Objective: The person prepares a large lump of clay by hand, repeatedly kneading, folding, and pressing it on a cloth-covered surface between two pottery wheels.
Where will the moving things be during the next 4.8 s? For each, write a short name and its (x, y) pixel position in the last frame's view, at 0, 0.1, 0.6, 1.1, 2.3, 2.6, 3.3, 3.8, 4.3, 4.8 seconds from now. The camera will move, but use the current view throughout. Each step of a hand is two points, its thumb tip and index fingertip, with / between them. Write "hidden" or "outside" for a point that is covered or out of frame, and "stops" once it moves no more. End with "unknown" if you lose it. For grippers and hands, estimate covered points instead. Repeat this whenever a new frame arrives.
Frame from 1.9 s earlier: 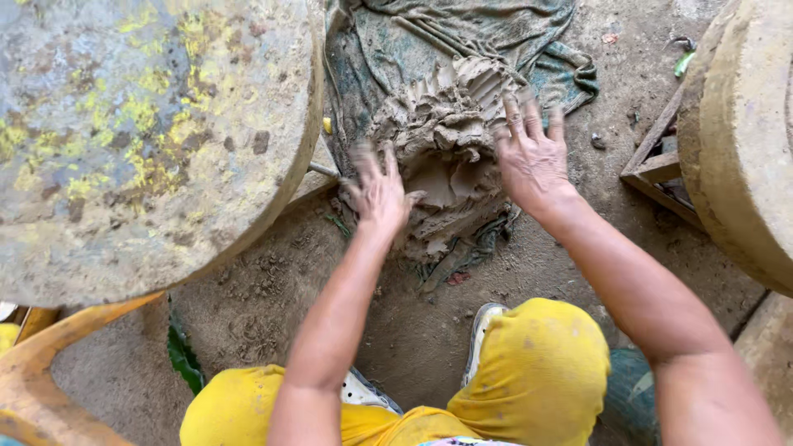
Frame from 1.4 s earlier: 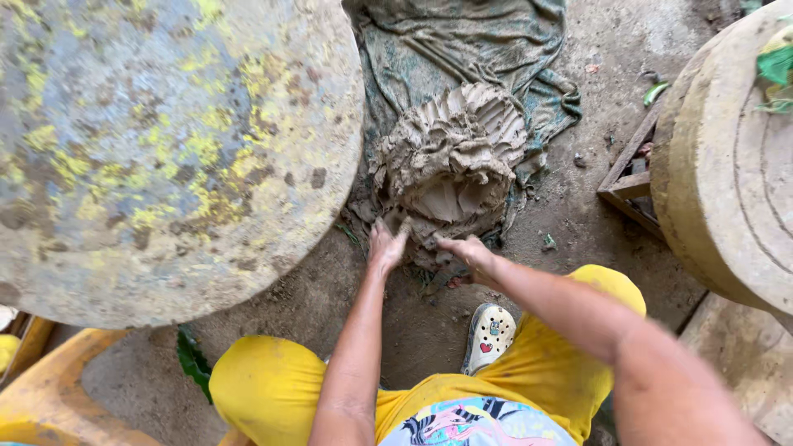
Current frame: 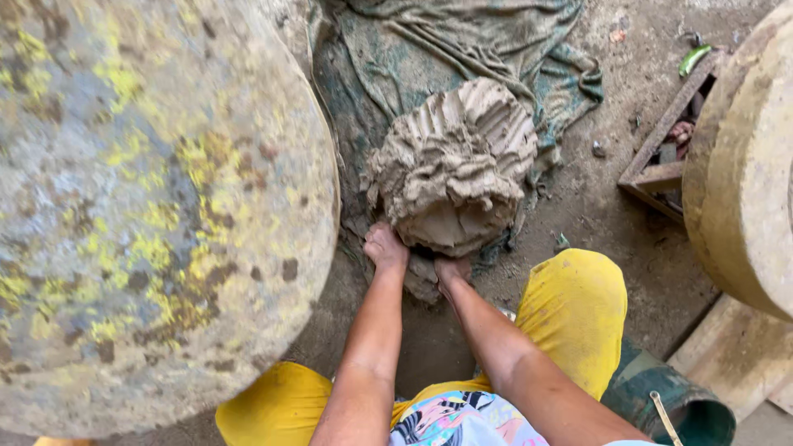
large lump of grey-brown clay: (451, 180) (449, 177) (455, 153) (495, 209) (463, 167) (460, 175) (460, 164) stops
left hand: (399, 240)/(384, 232) (399, 235)/(384, 229) (380, 261)/(363, 245) (462, 220)/(414, 199) (445, 160)/(420, 109) (460, 210)/(394, 167) (428, 152)/(386, 130) (432, 147)/(390, 120) (432, 149)/(387, 121) (476, 188)/(416, 154)
right hand: (439, 253)/(451, 261) (437, 249)/(451, 256) (417, 266)/(434, 257) (538, 249)/(579, 218) (502, 132)/(488, 117) (484, 149)/(491, 117) (499, 141)/(505, 127) (516, 167)/(538, 129) (475, 197)/(546, 142) (510, 130)/(514, 110)

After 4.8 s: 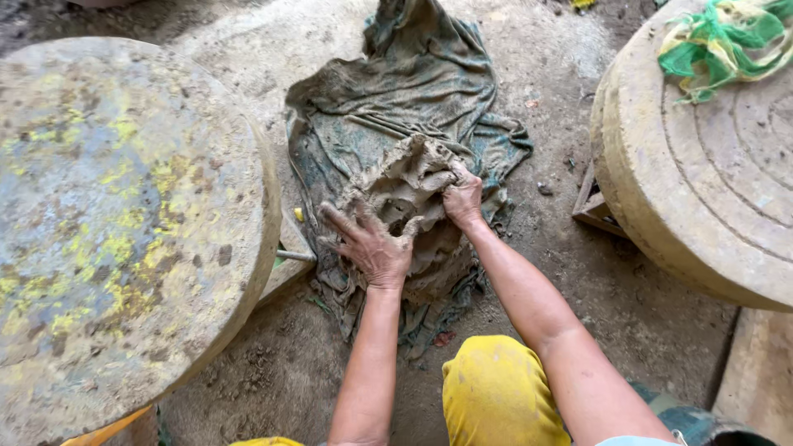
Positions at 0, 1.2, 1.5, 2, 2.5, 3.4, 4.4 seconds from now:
left hand: (422, 223)/(360, 196) (418, 229)/(385, 191) (385, 203)/(379, 187) (384, 180)/(377, 161) (380, 182)/(379, 164) (389, 189)/(375, 163) (386, 180)/(375, 160)
right hand: (443, 175)/(441, 159) (445, 222)/(440, 172) (439, 218)/(435, 175) (438, 186)/(444, 147) (457, 226)/(433, 212) (462, 230)/(458, 225) (427, 248)/(424, 241)

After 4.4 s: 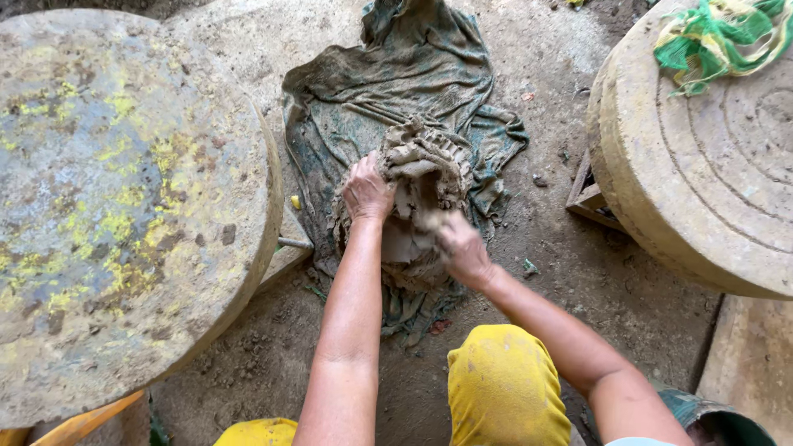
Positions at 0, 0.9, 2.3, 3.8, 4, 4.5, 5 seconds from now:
left hand: (383, 171)/(373, 151) (395, 188)/(370, 148) (381, 168)/(368, 151) (407, 229)/(379, 198) (395, 210)/(362, 176) (382, 201)/(394, 181) (393, 243)/(390, 183)
right hand: (425, 237)/(422, 230) (421, 236)/(411, 210) (403, 235)/(409, 217) (421, 218)/(423, 185) (446, 237)/(444, 187) (455, 193)/(445, 183) (443, 254)/(446, 184)

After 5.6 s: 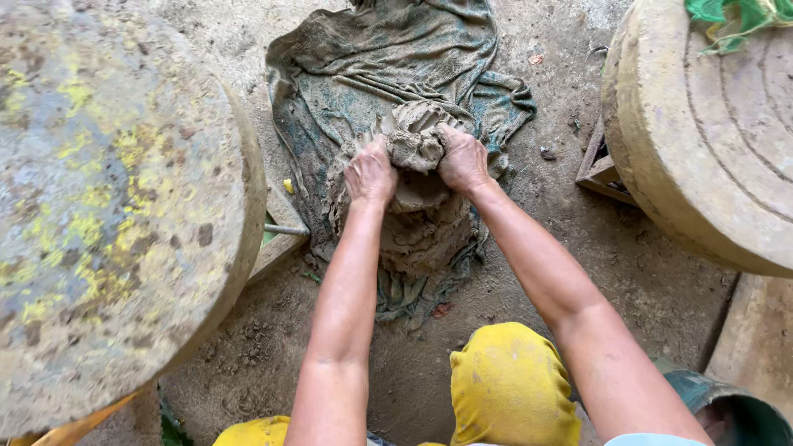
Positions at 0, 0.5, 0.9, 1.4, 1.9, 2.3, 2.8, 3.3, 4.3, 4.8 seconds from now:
left hand: (372, 160)/(382, 139) (395, 202)/(401, 173) (389, 177)/(386, 157) (382, 193)/(355, 184) (376, 194)/(345, 179) (379, 193)/(347, 177) stops
right hand: (454, 156)/(441, 141) (440, 221)/(437, 164) (451, 149)/(435, 137) (439, 178)/(441, 134) (459, 177)/(461, 145) (460, 179)/(492, 133) (442, 130)/(451, 134) (451, 177)/(438, 171) (428, 203)/(446, 164) (435, 199)/(424, 183)

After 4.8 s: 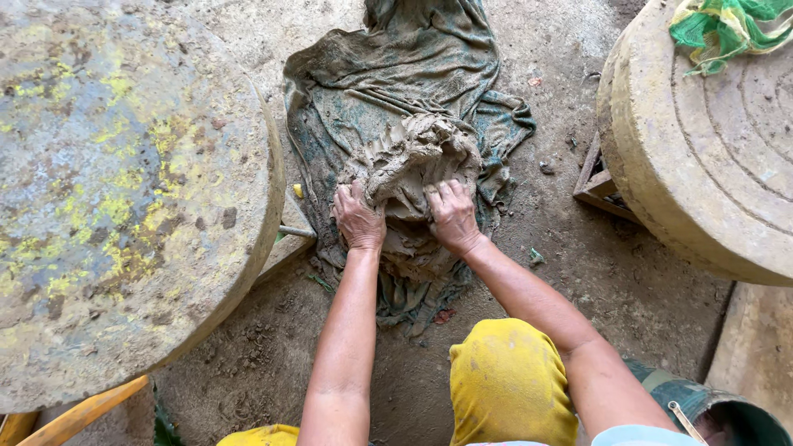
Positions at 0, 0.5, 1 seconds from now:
right hand: (441, 201)/(431, 186) (425, 246)/(437, 241) (427, 215)/(441, 186)

